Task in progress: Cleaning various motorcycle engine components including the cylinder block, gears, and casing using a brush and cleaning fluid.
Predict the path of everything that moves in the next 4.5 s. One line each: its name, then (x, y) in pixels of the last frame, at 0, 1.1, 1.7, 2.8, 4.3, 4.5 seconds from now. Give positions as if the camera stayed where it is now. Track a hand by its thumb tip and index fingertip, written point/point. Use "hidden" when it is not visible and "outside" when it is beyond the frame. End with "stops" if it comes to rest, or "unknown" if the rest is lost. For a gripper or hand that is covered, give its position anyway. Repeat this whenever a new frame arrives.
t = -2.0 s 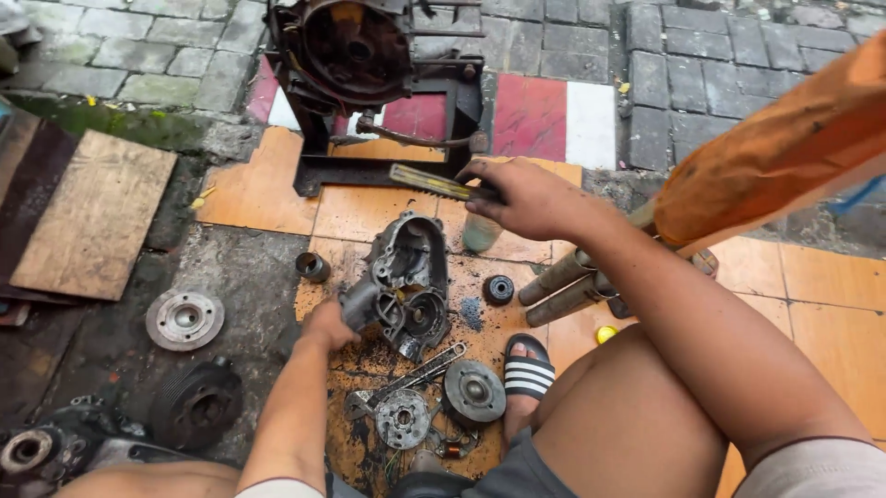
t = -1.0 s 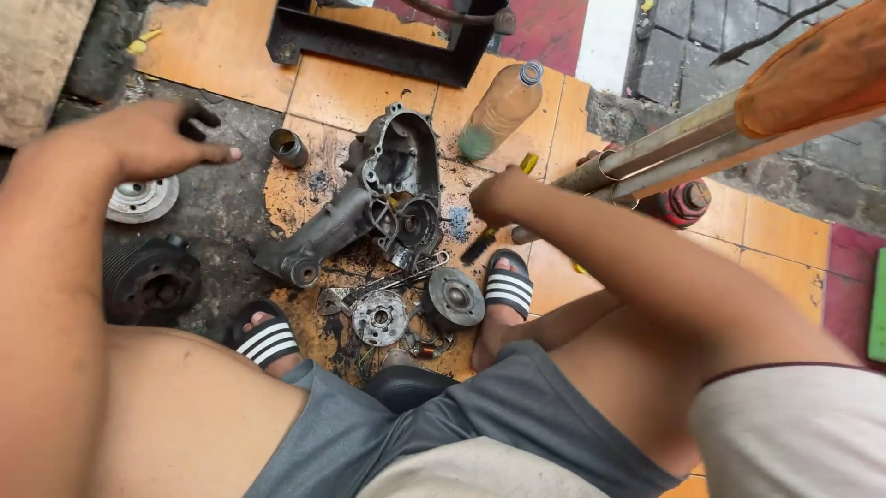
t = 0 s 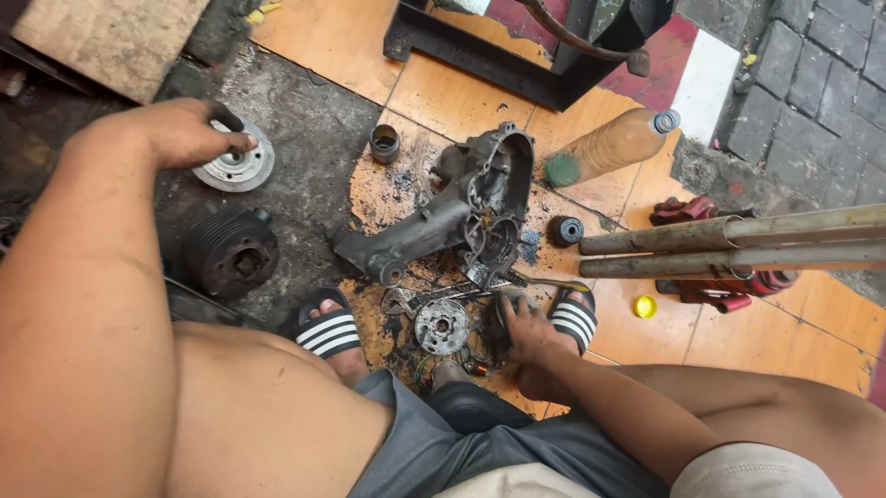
grey metal engine casing: (450, 214) (450, 214) (450, 214) (452, 210) (449, 183) (420, 202)
round finned cylinder head: (507, 322) (345, 152) (287, 107) (267, 96) stops
left hand: (253, 144)/(215, 112) (203, 99)/(196, 101) (198, 104)/(211, 98) (215, 87)/(207, 91) (533, 45)/(402, 59) (467, 96)/(385, 72)
right hand: (506, 353)/(504, 293) (319, 127)/(368, 121) (271, 82)/(322, 96) (418, 259)/(396, 235) (436, 266)/(476, 192) (412, 289)/(449, 204)

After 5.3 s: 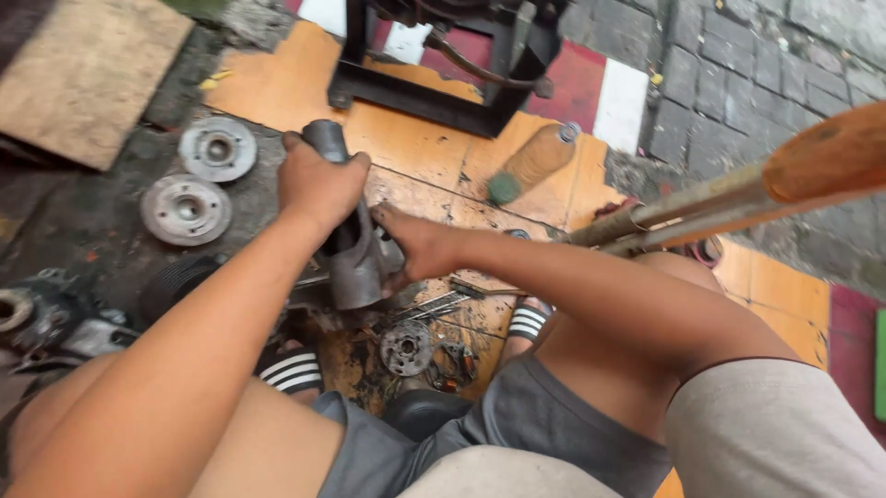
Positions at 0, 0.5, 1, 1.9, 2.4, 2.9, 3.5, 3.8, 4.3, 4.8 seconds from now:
yellow wire brush: (485, 290) (480, 296) (499, 247) (441, 114) (437, 117) (441, 110) (433, 122) (436, 125) (439, 91) (463, 82)
grey metal engine casing: (356, 249) (380, 247) (378, 230) (382, 221) (384, 224) (384, 218) (387, 221) (386, 218) (399, 216) (420, 210)
left hand: (359, 159)/(297, 143) (409, 173)/(346, 147) (418, 157)/(365, 140) (424, 158)/(381, 143) (428, 162)/(385, 146) (423, 155)/(384, 142) (426, 157)/(385, 142) (434, 161)/(389, 148) (446, 157)/(385, 130) (465, 183)/(414, 157)
right hand: (380, 295)/(367, 216) (498, 290)/(492, 280) (503, 260)/(501, 244) (443, 134)/(442, 116) (443, 134)/(443, 121) (437, 134)/(441, 123) (438, 141)/(439, 137) (444, 149)/(443, 142) (407, 120)/(423, 124) (419, 111)/(436, 111)

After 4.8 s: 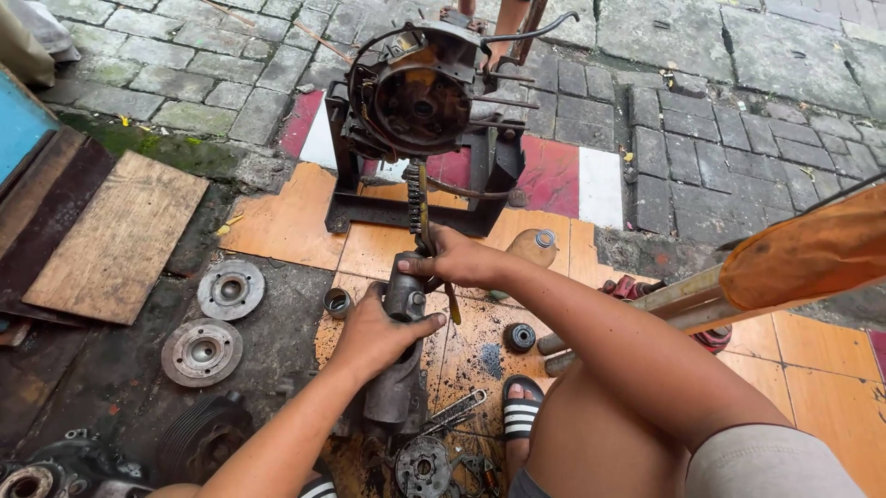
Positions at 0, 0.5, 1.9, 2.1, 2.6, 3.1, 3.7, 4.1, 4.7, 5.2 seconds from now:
yellow wire brush: (426, 238) (417, 264) (424, 266) (425, 252) (419, 280) (413, 284) (424, 250) (432, 230) (416, 252) (425, 254)
grey metal engine casing: (396, 367) (392, 366) (384, 368) (385, 368) (383, 377) (387, 377) (381, 373) (373, 365) (383, 372) (398, 374)
left hand: (441, 324)/(395, 299) (442, 321)/(408, 318) (425, 307)/(392, 312) (424, 310)/(391, 315) (429, 321)/(393, 321) (428, 314)/(402, 316) (418, 307)/(393, 311) (409, 310)/(379, 309) (427, 318)/(396, 320) (438, 328)/(405, 325)
right hand: (394, 262)/(411, 254) (403, 269)/(429, 281) (415, 278)/(425, 269) (414, 279)/(423, 270) (420, 285)/(430, 269) (421, 272)/(417, 252) (424, 253)/(423, 242) (431, 253)/(430, 237) (422, 256)/(418, 240) (425, 259)/(419, 249)

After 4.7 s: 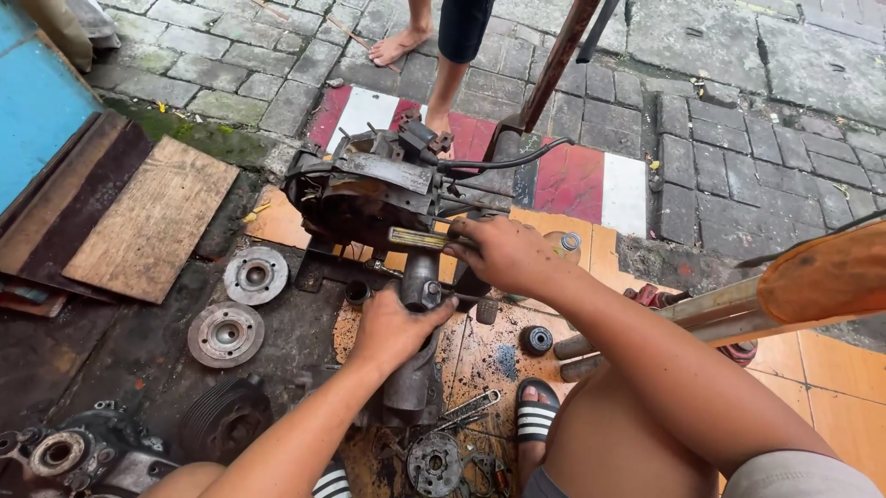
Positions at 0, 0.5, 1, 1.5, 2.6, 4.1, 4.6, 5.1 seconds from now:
yellow wire brush: (450, 243) (459, 246) (462, 265) (481, 248) (437, 290) (419, 290) (433, 263) (427, 292)
grey metal engine casing: (411, 360) (426, 363) (422, 359) (419, 364) (402, 376) (378, 365) (380, 356) (385, 359)
left hand: (458, 309)/(425, 311) (469, 320)/(434, 315) (469, 346)/(405, 325) (480, 356)/(430, 340) (479, 360)/(430, 335) (394, 351)/(347, 323) stops
right hand: (456, 248)/(452, 233) (460, 251)/(453, 241) (458, 272)/(452, 260) (459, 271)/(467, 265) (431, 275)/(443, 276) (422, 295)/(420, 282) (416, 286)/(421, 269) (411, 317)/(418, 305)

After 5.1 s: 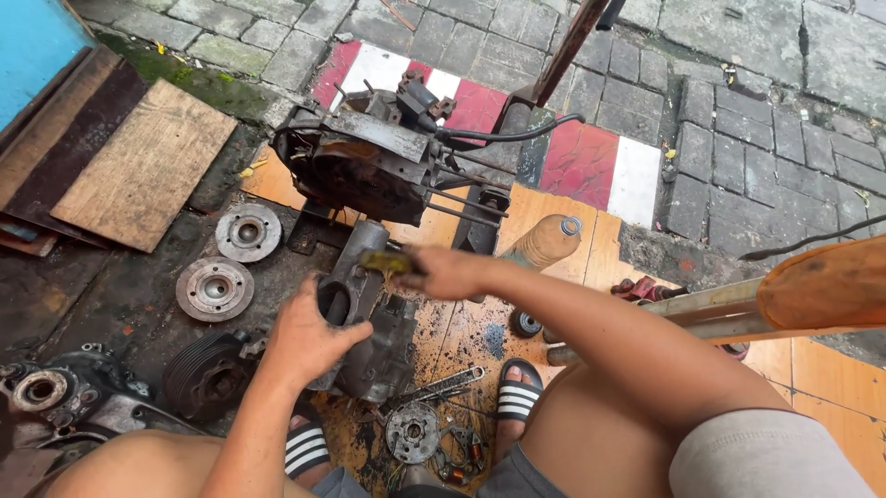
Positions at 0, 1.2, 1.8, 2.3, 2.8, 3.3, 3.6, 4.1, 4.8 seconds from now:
yellow wire brush: (408, 266) (416, 262) (411, 275) (408, 268) (417, 258) (434, 246) (435, 260) (422, 271) (425, 250)
left hand: (373, 323)/(326, 292) (386, 335)/(335, 298) (392, 331)/(331, 293) (393, 334)/(337, 294) (392, 337)/(331, 295) (402, 343)/(342, 292) (413, 340)/(354, 295) (413, 335)/(348, 294) (407, 338)/(347, 297)
right hand: (389, 290)/(399, 278) (400, 272)/(401, 276) (407, 293)/(402, 287) (408, 295)/(405, 290) (408, 284)/(405, 280) (422, 267)/(422, 261) (432, 278)/(437, 271) (418, 284)/(420, 287) (414, 278)/(416, 283)

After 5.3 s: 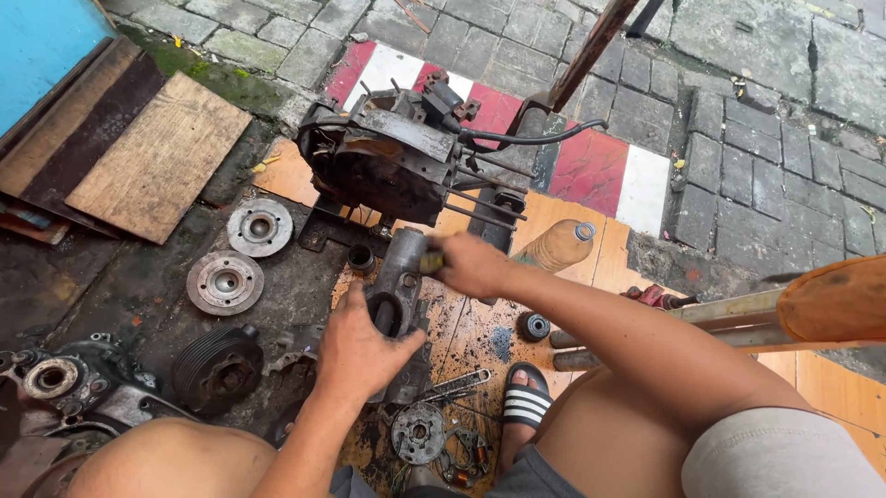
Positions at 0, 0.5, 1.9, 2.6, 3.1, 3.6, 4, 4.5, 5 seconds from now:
yellow wire brush: (439, 260) (439, 256) (499, 365) (476, 408) stops
grey metal engine casing: (390, 329) (386, 321) (394, 328) (402, 349) (437, 333) (454, 358) (463, 360) (450, 350) (424, 389)
left hand: (422, 335)/(360, 293) (414, 327)/(354, 285) (450, 319)/(384, 276) (452, 316)/(383, 267) (399, 275)/(415, 274) (395, 344)/(349, 321) (413, 379)/(352, 350) (369, 371)/(368, 326) (345, 367)/(357, 342)
right hand: (433, 276)/(426, 267) (437, 267)/(427, 251) (511, 359)/(514, 360) (444, 345)/(443, 328) (449, 271)/(469, 256) (484, 284)/(500, 274) (492, 285)/(502, 281) (482, 281)/(500, 281) (479, 343)/(499, 348)

